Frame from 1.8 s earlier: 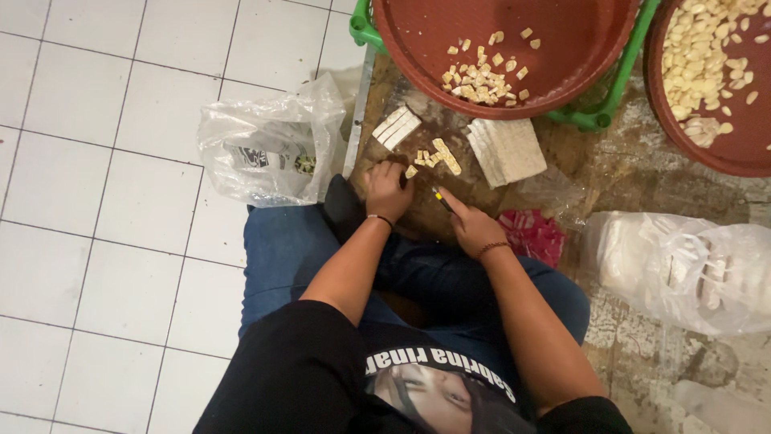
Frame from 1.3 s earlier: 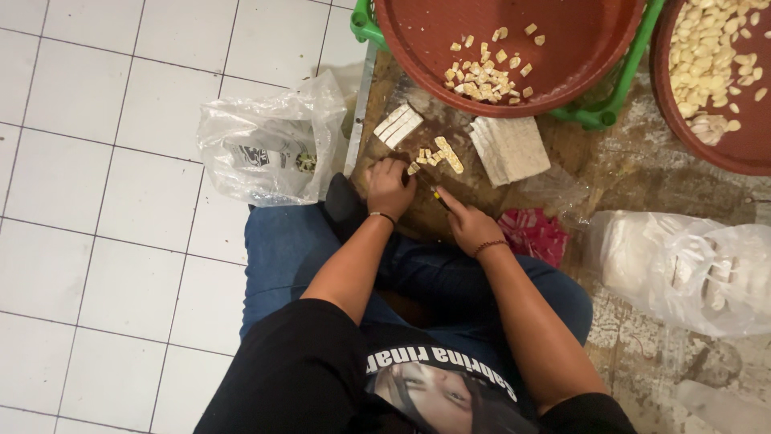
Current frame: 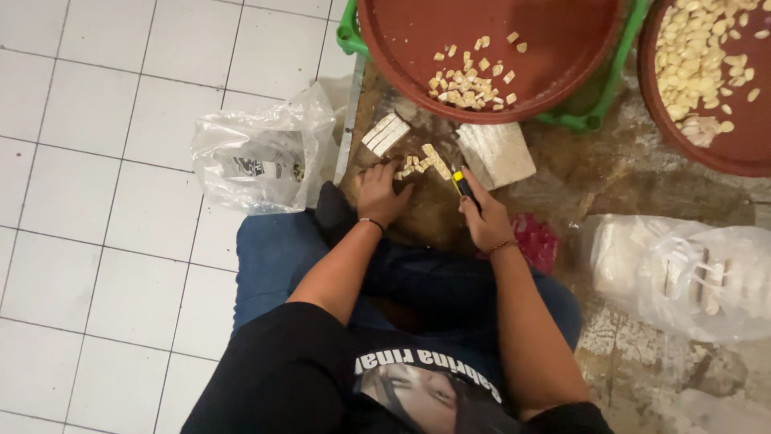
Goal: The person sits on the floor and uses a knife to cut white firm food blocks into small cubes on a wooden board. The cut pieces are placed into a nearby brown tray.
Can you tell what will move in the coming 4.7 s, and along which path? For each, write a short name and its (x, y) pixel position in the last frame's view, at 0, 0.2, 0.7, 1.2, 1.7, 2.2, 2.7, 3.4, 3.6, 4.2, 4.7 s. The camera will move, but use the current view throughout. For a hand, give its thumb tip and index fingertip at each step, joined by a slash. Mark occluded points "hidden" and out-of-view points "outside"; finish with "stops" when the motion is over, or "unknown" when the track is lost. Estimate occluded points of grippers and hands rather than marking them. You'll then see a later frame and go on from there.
yellow and black utility knife: (460, 181) (464, 169) (447, 167) (463, 154) (479, 150) (485, 149) stops
handful of tempeh cubes: (413, 165) (413, 165) (410, 169) (411, 141) (467, 53) hidden hidden hidden hidden hidden hidden
left hand: (410, 187)/(397, 161) (414, 184)/(402, 152) (402, 182)/(394, 171) (410, 138)/(400, 146) (465, 43)/(447, 50) (421, 149)/(413, 145) (409, 173)/(411, 163) (407, 175)/(411, 169) (407, 172)/(408, 164) (455, 64)/(447, 48) (441, 193)/(438, 168)
right hand: (466, 202)/(466, 172) (466, 191)/(471, 160) (447, 187)/(453, 158) (461, 178)/(469, 152) (473, 173)/(481, 148) (476, 172)/(485, 147) stops

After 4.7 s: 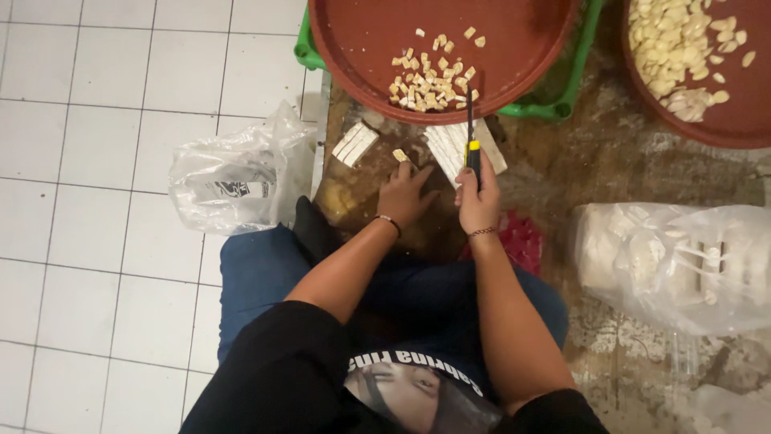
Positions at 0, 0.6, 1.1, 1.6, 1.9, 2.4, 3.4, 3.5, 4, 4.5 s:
yellow and black utility knife: (473, 149) (434, 179) (434, 193) (435, 195) (434, 196) (433, 196) (430, 196) (430, 195) (430, 196) (440, 199)
left hand: (434, 194)/(429, 169) (404, 182)/(393, 160) (412, 174)/(407, 161) stops
right hand: (468, 173)/(476, 147) (437, 195)/(439, 170) (441, 215)/(436, 184) (442, 218)/(434, 188) (442, 219)/(434, 189) (439, 218)/(434, 188) (439, 218)/(429, 187) (440, 219)/(430, 188) (437, 217)/(429, 187) (448, 223)/(442, 194)

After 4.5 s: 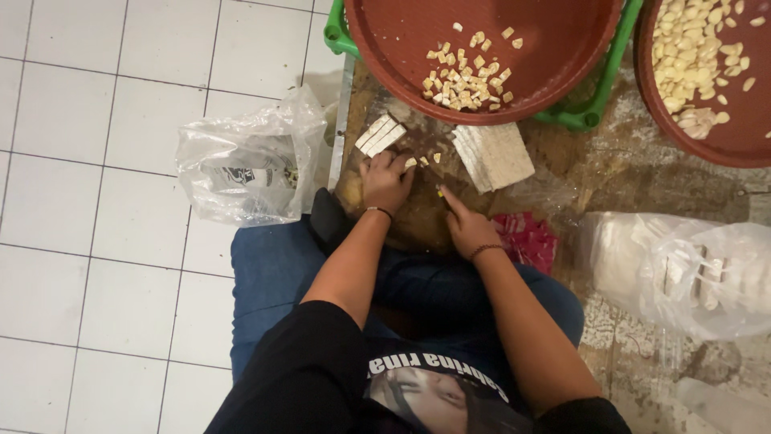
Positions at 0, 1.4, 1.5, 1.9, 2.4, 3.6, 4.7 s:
right hand: (448, 218)/(443, 189) (435, 214)/(428, 184) (435, 214)/(428, 184) (445, 216)/(438, 185) (437, 216)/(427, 184) stops

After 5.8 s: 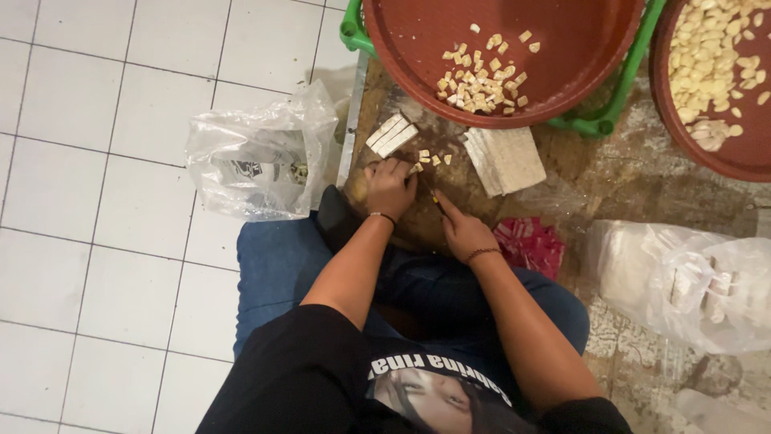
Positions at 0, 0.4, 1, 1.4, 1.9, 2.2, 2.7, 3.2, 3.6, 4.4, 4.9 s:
yellow and black utility knife: (435, 199) (449, 198) (432, 197) (431, 197) (438, 203) (451, 197) (448, 195) (446, 196) (445, 196) (461, 172) (444, 169)
left hand: (414, 176)/(411, 168) (416, 171)/(412, 158) (411, 173)/(406, 166) (411, 174)/(406, 169) (409, 173)/(404, 169) (416, 175)/(402, 159) (410, 174)/(403, 162) (401, 167)/(403, 161) (398, 168)/(401, 163) (413, 181)/(398, 148) (430, 169)/(426, 156)
right hand: (444, 220)/(438, 190) (457, 219)/(450, 187) (442, 218)/(433, 187) (443, 219)/(433, 188) (448, 225)/(440, 197) (459, 215)/(454, 187) (456, 215)/(451, 187) (454, 215)/(448, 187) (452, 216)/(448, 187) (462, 190)/(464, 159) (449, 192)/(450, 164)

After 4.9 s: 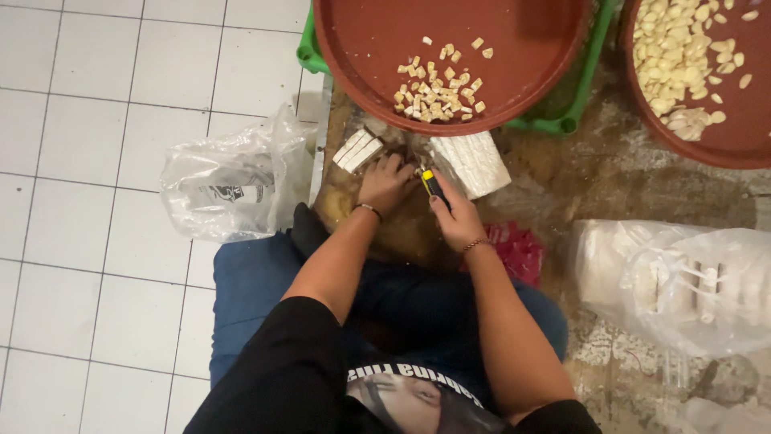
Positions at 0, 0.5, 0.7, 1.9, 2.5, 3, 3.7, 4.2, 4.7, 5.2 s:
yellow and black utility knife: (430, 180) (477, 171) (475, 171) (470, 170) (473, 168) (477, 167) (463, 169) stops
handful of tempeh cubes: (410, 171) (403, 166) (402, 165) (422, 86) hidden hidden hidden hidden hidden hidden
left hand: (418, 180)/(413, 168) (413, 173)/(408, 166) (410, 179)/(404, 169) (428, 95)/(417, 84) (336, 97)/(381, 95) (379, 191)/(381, 174) (415, 181)/(416, 173) (427, 132)/(426, 121) (360, 142)/(356, 129) (369, 176)/(373, 157)
right hand: (436, 202)/(437, 174) (520, 175)/(461, 162) (518, 176)/(460, 161) (507, 172)/(456, 158) (509, 172)/(458, 157) (514, 171)/(463, 158) (505, 175)/(451, 161) (508, 173)/(454, 156) stops

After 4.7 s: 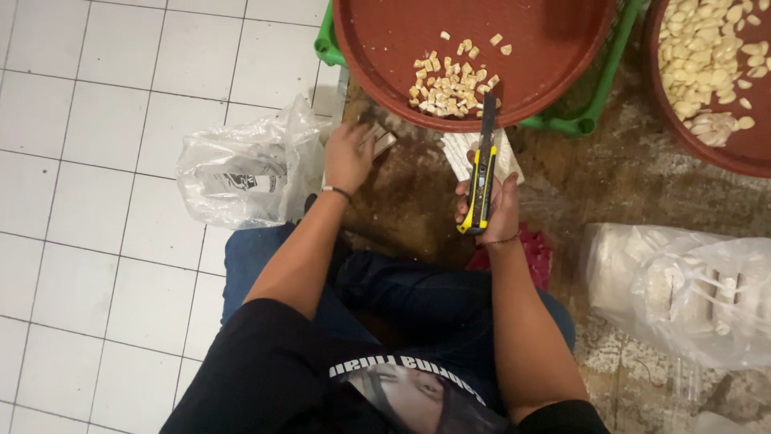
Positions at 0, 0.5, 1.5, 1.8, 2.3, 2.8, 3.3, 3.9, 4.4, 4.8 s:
yellow and black utility knife: (483, 166) (482, 168) (442, 188) (437, 184) (434, 186) (433, 185) (432, 183) (431, 190) (432, 188) (438, 195)
white tempeh strip: (382, 145) (389, 153) (417, 166) (423, 169) stops
left hand: (374, 137)/(370, 124) (381, 171)/(386, 153) (413, 158)/(409, 143) (420, 161)/(418, 149) (422, 162)/(419, 153) (422, 162)/(420, 153) (421, 160)/(417, 151) (420, 161)/(416, 151) (423, 167)/(414, 146) (425, 167)/(416, 146)
right hand: (521, 173)/(471, 155) (518, 173)/(471, 157) (447, 213)/(450, 178) (442, 208)/(441, 173) (440, 209)/(439, 175) (440, 209)/(439, 176) (437, 204)/(435, 171) (437, 211)/(437, 178) (438, 209)/(437, 177) (442, 216)/(441, 184)

